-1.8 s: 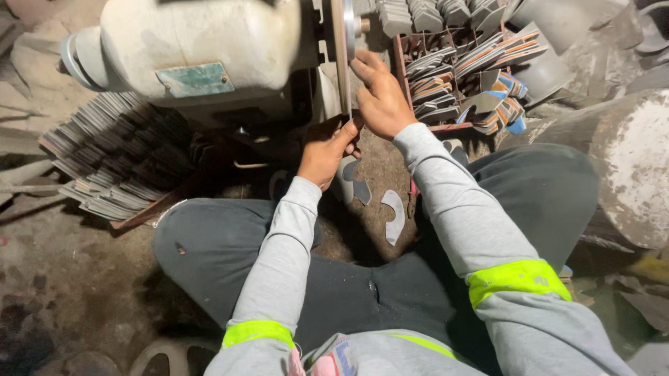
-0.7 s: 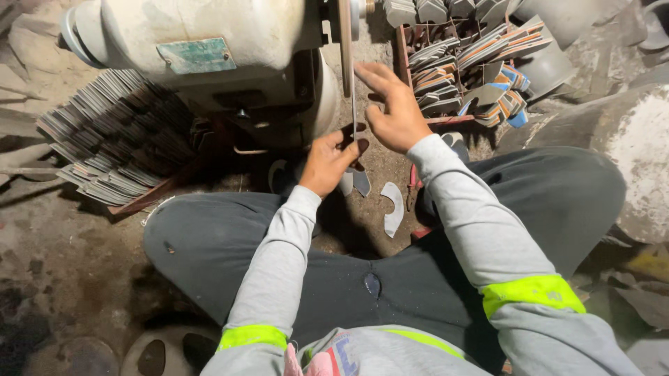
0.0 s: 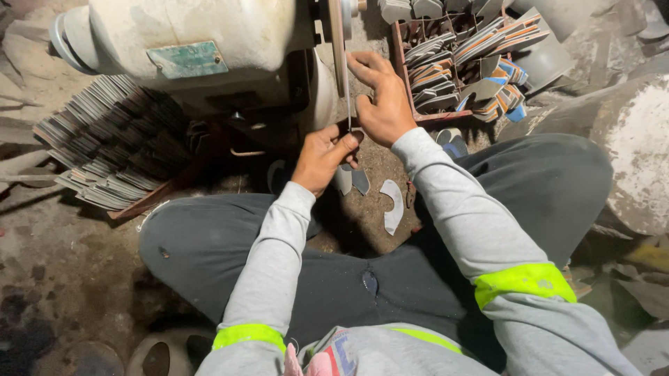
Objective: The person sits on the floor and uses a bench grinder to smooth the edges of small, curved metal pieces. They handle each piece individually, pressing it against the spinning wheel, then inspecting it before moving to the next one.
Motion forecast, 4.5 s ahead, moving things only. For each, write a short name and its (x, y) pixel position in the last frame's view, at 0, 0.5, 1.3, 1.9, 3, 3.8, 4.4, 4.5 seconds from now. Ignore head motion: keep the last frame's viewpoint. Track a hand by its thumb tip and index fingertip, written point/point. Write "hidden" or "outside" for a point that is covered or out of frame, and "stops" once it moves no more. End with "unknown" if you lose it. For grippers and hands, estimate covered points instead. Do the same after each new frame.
curved gray metal piece: (348, 99) (365, 133) (347, 83) (352, 146) (346, 92) (367, 142) (343, 159) (343, 158)
left hand: (355, 140)/(361, 134) (329, 153)/(323, 120) (353, 121)/(356, 120) (306, 153)/(306, 121) (353, 132)/(356, 131) (322, 160)/(315, 127) (337, 166)/(331, 151) (339, 166)/(335, 155)
right hand: (366, 99)/(350, 61) (413, 119)/(393, 102) (361, 78)/(347, 46) (415, 135)/(385, 122) (365, 90)/(346, 54) (419, 128)/(394, 111) (376, 161)/(358, 139) (372, 156)/(366, 142)

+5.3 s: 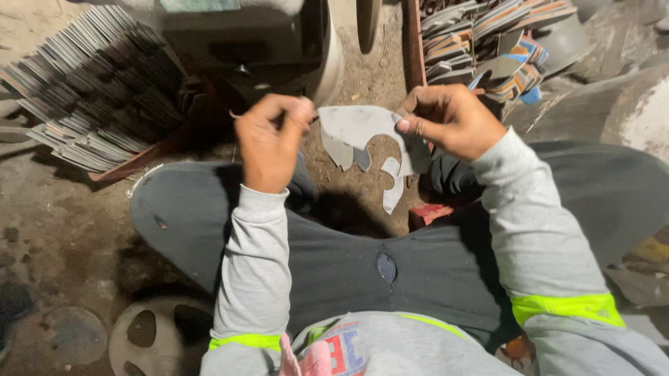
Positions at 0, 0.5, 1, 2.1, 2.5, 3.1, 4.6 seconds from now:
curved gray metal piece: (374, 120) (404, 162) (396, 185) (402, 179) stops
curved gray metal piece: (337, 149) (337, 149) (337, 149) (337, 149) (328, 119) (407, 121) (410, 18)
left hand: (306, 103)/(308, 113) (315, 97)/(316, 104) (339, 109)/(334, 109) (333, 123)/(326, 113) (326, 132)/(321, 128) (377, 156)/(372, 125) (370, 109)/(371, 91)
right hand: (404, 129)/(402, 128) (410, 165)/(414, 151) (395, 167)/(397, 157) (340, 169)/(346, 143) (337, 150)/(339, 141) (416, 103)/(405, 97) (379, 59)/(368, 17)

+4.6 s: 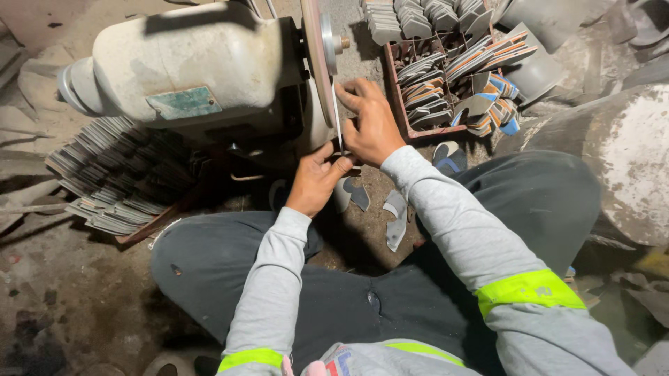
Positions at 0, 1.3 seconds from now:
curved gray metal piece: (338, 118) (324, 124)

